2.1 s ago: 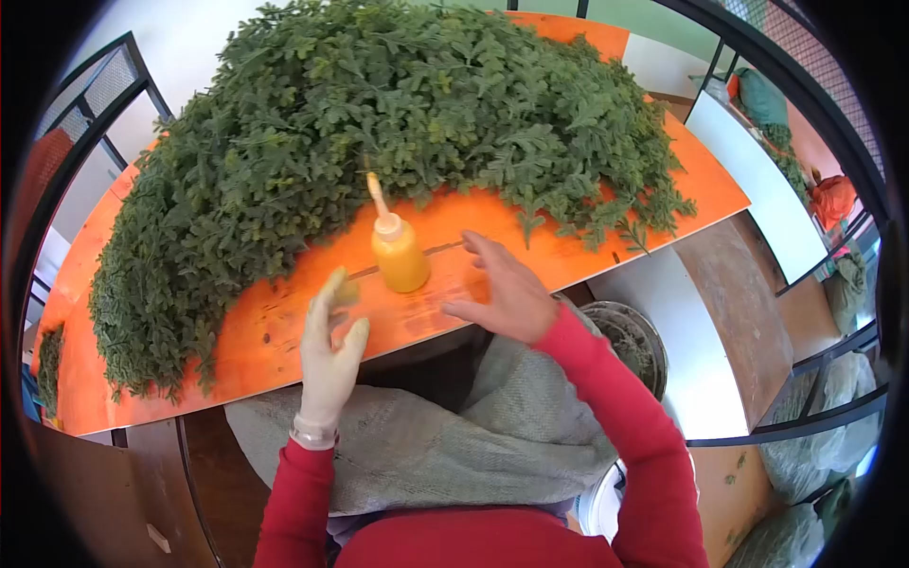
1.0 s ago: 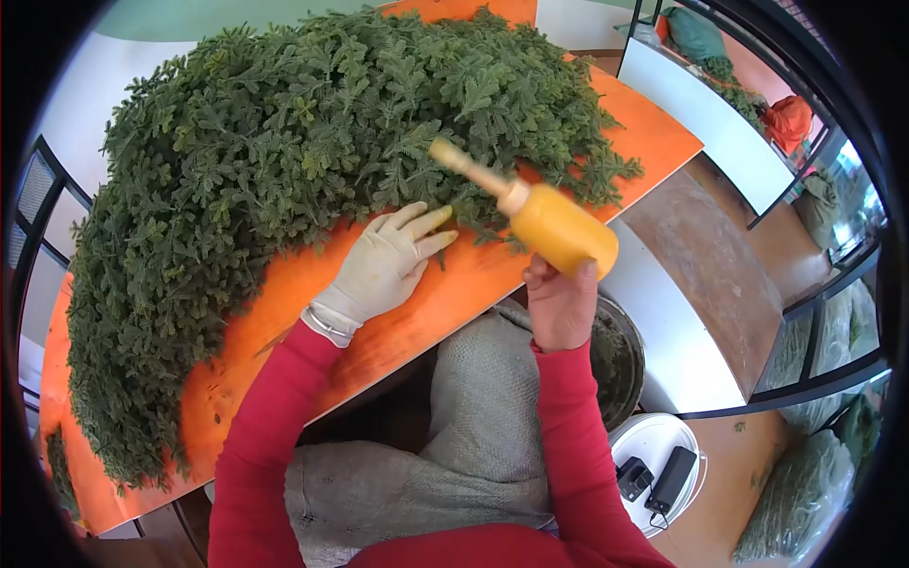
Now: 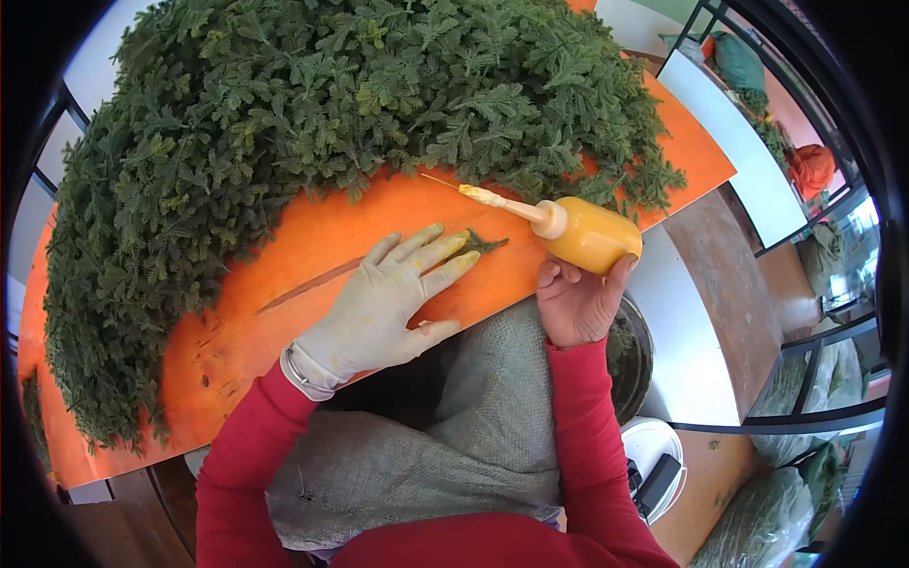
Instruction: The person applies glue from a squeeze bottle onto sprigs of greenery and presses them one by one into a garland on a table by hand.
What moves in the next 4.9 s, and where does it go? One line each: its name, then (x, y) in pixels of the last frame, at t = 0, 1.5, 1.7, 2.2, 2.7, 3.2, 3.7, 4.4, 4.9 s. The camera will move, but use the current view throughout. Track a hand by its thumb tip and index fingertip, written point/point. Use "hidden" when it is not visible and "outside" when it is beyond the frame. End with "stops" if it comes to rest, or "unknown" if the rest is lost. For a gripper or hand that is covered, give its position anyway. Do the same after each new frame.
yellow glue squeeze bottle: (589, 236) (609, 252) (603, 249) (589, 243) (584, 240) (603, 239) (593, 231) (584, 228) (611, 224)
small green fir sprig: (472, 246) (441, 269) stops
left hand: (447, 323)/(469, 259) (412, 364)/(445, 282) (412, 363)/(447, 281) (412, 361)/(447, 280) (414, 362)/(443, 285) stops
right hand: (636, 259)/(601, 222) (653, 262)/(627, 210) (644, 258)/(620, 206) (626, 251)/(607, 198) (619, 245)/(601, 195) (636, 242)/(620, 196) (627, 232)/(611, 185) (618, 228)/(605, 181) (642, 220)/(632, 178)

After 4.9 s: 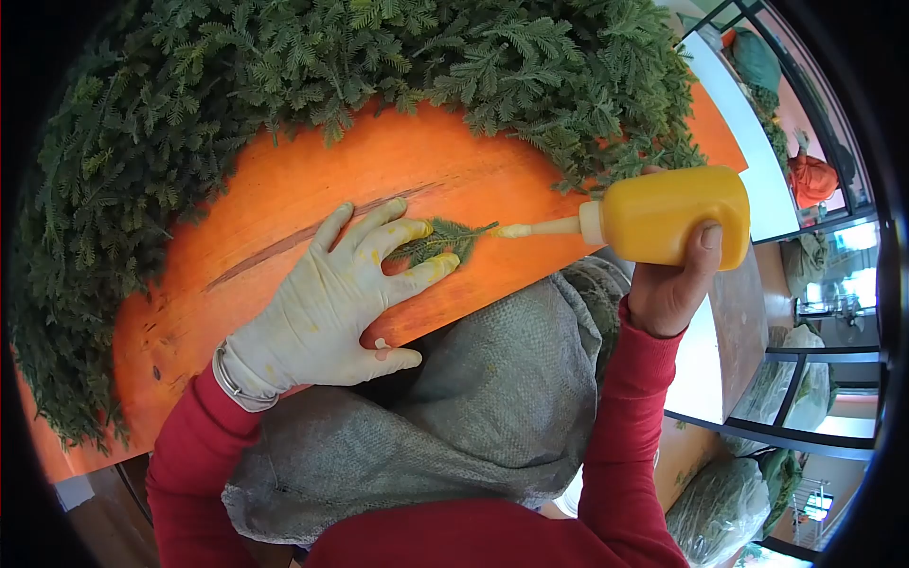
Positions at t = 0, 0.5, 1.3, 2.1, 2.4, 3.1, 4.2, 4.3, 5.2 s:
yellow glue squeeze bottle: (669, 217) (669, 210) (671, 206) (702, 198) (699, 199) (622, 128) (655, 148) (671, 151) (695, 214)
left hand: (402, 357)/(445, 264) (403, 356)/(446, 263) (404, 352)/(450, 262) (378, 445)/(404, 421) (460, 143)/(467, 43) (319, 174)/(323, 154) (252, 298)/(226, 226) (363, 303)/(392, 230) (446, 272)/(490, 206)
right hand: (711, 226)/(694, 166) (710, 214)/(695, 162) (710, 208)/(694, 170) (752, 235)/(700, 169) (741, 230)/(701, 167) (655, 135)/(602, 105) (702, 168)/(652, 108) (715, 171)/(667, 111) (735, 240)/(696, 177)

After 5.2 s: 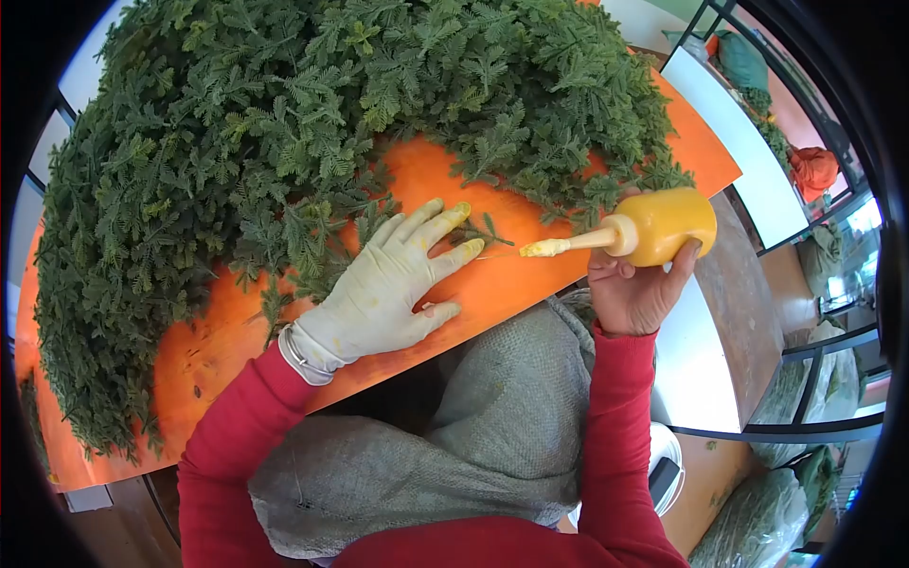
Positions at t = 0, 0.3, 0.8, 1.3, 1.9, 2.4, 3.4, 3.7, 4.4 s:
yellow glue squeeze bottle: (659, 227) (663, 239) (668, 244) (670, 254) (665, 258) (665, 255) (680, 266) (678, 264) (642, 276)
small green fir sprig: (473, 233) (478, 226) (485, 224) (488, 247) (489, 255) (482, 258) (489, 264) stops
left hand: (447, 304)/(477, 246) (448, 303)/(478, 240) (442, 315)/(481, 237) (437, 333)/(484, 262) (451, 309)/(481, 242) (460, 276)/(473, 250) (448, 318)/(485, 271) (451, 341)/(492, 281) (464, 346)/(498, 279)
right hand: (699, 242)/(656, 193) (695, 251)/(663, 204) (700, 255)/(671, 213) (699, 263)/(671, 223) (692, 266)/(664, 228) (688, 262)/(668, 223) (700, 274)/(686, 233) (698, 273)/(683, 229) (652, 295)/(647, 236)

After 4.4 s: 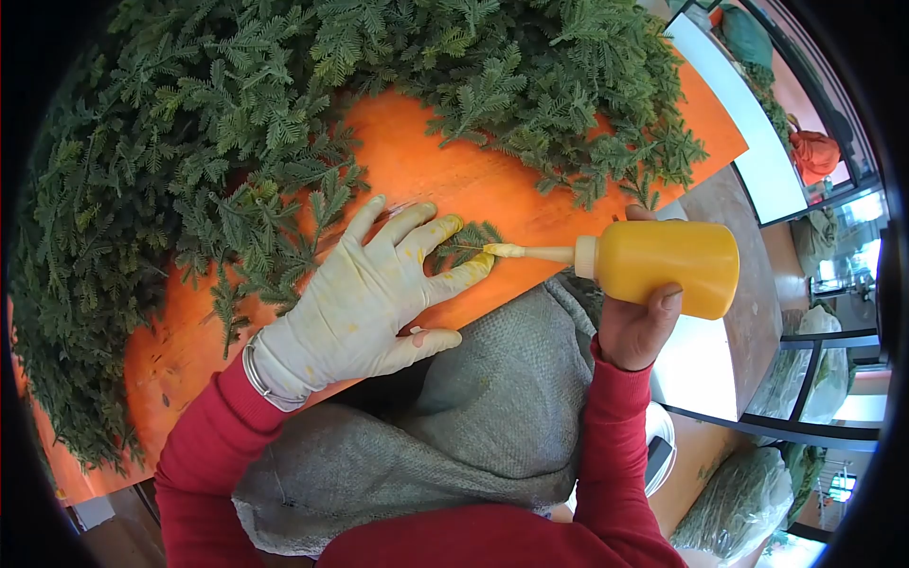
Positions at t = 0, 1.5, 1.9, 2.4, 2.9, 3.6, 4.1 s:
yellow glue squeeze bottle: (662, 266) (683, 278) (669, 271) (695, 281) (687, 274) (685, 271) (711, 275)
right hand: (675, 293)/(667, 216) (692, 301)/(689, 230) (677, 292)/(673, 219) (704, 305)/(703, 231) (694, 294)/(690, 223) (688, 288)/(692, 218) (728, 292)/(718, 231)

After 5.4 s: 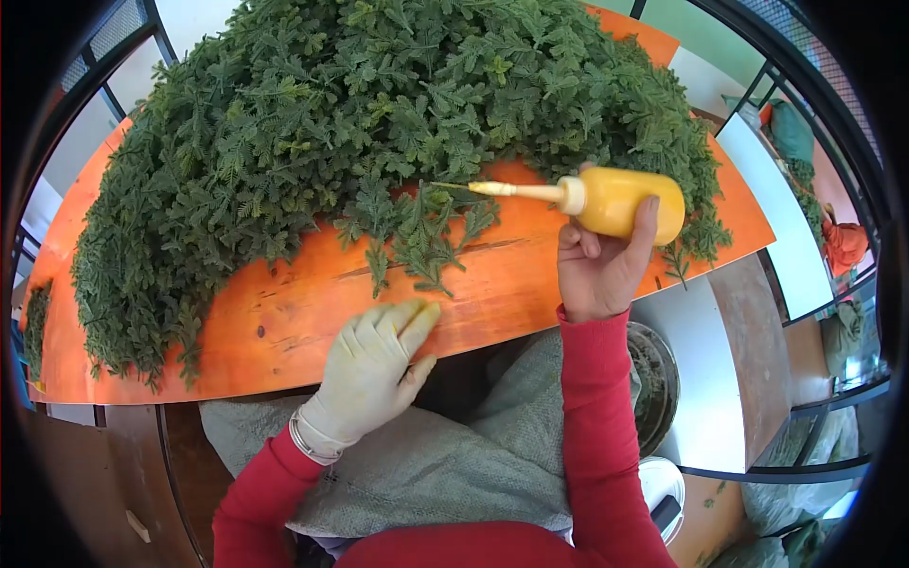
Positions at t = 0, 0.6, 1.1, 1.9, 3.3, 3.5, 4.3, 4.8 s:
yellow glue squeeze bottle: (625, 203) (639, 222) (632, 219) (630, 223) (583, 262) (586, 261) (599, 262) (596, 265)
small green fir sprig: (423, 267) (423, 267) (441, 271) (442, 301) stops
left hand: (425, 367)/(435, 314) (425, 322)/(444, 277) (402, 272)/(416, 256) (417, 364)/(441, 311) (422, 384)/(452, 323) stops
right hand: (659, 200)/(615, 171) (663, 219)/(633, 199) (656, 216)/(625, 196) (657, 223)/(625, 197) (599, 270)/(580, 223) (598, 269)/(583, 222) (611, 271)/(596, 218) (607, 274)/(589, 224)

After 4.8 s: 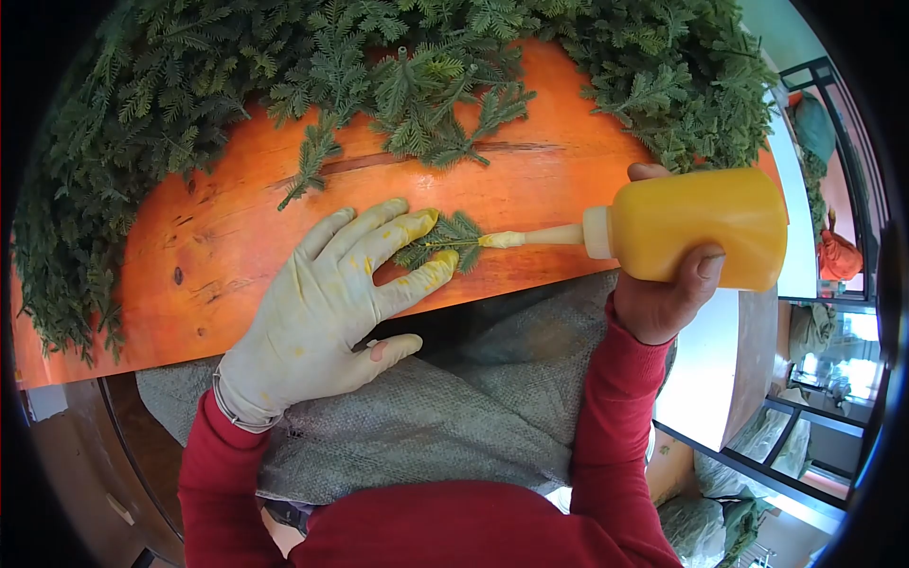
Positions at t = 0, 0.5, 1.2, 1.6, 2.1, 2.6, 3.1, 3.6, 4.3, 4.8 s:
yellow glue squeeze bottle: (692, 229) (705, 232) (710, 228) (716, 219) (712, 211) (718, 213) (722, 218) (726, 222) (722, 220) (718, 213)
small green fir sprig: (446, 241) (448, 241) (451, 239) (445, 274) hidden hidden hidden hidden hidden hidden
branched green fir sprig: (416, 102) (416, 102) (416, 102) (416, 102) (416, 102) (455, 101) (497, 102) (539, 99) (332, 211) (336, 242)
left hand: (395, 344)/(449, 268) (394, 343)/(447, 267) (391, 339)/(443, 265) (393, 344)/(442, 295) (417, 256)/(447, 167) (447, 201)/(478, 162) (473, 143)/(495, 122) (528, 101)/(548, 83) (306, 228)/(297, 216) (323, 262)/(344, 183)
right hand: (716, 255)/(683, 162) (725, 260)/(696, 165) (733, 245)/(712, 175) (743, 230)/(718, 180) (740, 216)/(712, 180) (746, 221)/(715, 184) (750, 228)/(721, 192) (754, 233)/(723, 196) (750, 227)/(718, 189) (749, 222)/(717, 185)

